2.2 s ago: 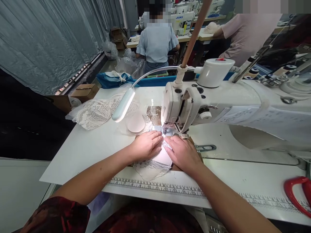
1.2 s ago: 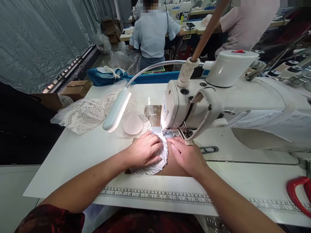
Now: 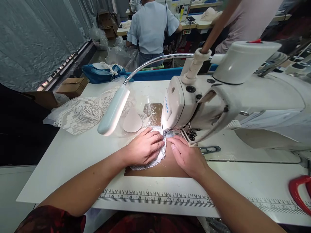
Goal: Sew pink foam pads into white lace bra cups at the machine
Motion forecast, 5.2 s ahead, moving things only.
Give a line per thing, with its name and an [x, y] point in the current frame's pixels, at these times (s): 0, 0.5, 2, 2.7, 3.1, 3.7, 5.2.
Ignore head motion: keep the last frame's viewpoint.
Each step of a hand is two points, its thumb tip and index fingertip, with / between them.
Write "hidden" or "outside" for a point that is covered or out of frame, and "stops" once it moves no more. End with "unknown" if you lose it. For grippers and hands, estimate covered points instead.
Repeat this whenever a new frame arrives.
white lace bra piece with pink foam pads: [151, 149] [151, 148] [144, 125] stops
left hand: [160, 152]/[167, 144] [159, 152]/[166, 142] [159, 150]/[163, 140] [159, 151]/[165, 142] [158, 143]/[155, 145] [158, 147]/[163, 142] [158, 144]/[154, 146]
right hand: [177, 144]/[168, 140] [172, 146]/[164, 141] [173, 144]/[164, 139] [173, 146]/[165, 142] [175, 148]/[166, 146] [174, 151]/[162, 146] [175, 150]/[165, 147]

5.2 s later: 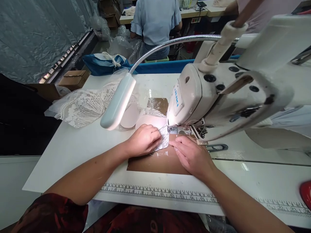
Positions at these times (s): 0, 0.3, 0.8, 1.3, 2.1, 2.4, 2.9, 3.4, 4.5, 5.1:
white lace bra piece with pink foam pads: [147, 120] [147, 121] [147, 122] [147, 122] [147, 121] [147, 120] [146, 116] [145, 114] [134, 135] [134, 133]
left hand: [162, 140]/[158, 142] [159, 143]/[161, 143] [161, 148]/[167, 147] [160, 149]/[168, 148] [162, 145]/[168, 137] [158, 144]/[167, 135] [157, 138]/[168, 132] [157, 134]/[165, 129] [165, 146]/[164, 148] [164, 148]/[168, 137]
right hand: [179, 147]/[169, 144] [178, 150]/[167, 149] [178, 152]/[169, 151] [178, 151]/[168, 150] [179, 152]/[169, 150] [179, 150]/[168, 147] [182, 144]/[169, 137] [180, 143]/[168, 136] [178, 148]/[169, 143] [174, 150]/[170, 151]

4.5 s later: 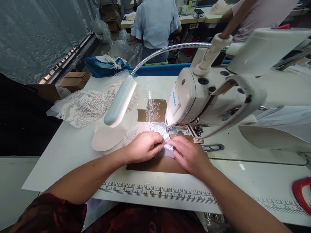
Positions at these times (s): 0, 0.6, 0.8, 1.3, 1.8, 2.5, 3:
white lace bra piece with pink foam pads: [134, 135] [134, 133] [134, 130] [133, 128] [134, 125] [129, 124] [128, 135]
left hand: [164, 146]/[162, 148] [163, 147]/[167, 137] [163, 146]/[166, 137] [160, 141]/[165, 133] [156, 139]/[163, 133] [158, 135]/[159, 125] [144, 153]/[150, 155]
right hand: [176, 148]/[168, 143] [172, 150]/[169, 151] [173, 149]/[168, 148] [172, 148]/[167, 144] [171, 147]/[166, 143] [169, 146]/[165, 141] [171, 147]/[166, 144]

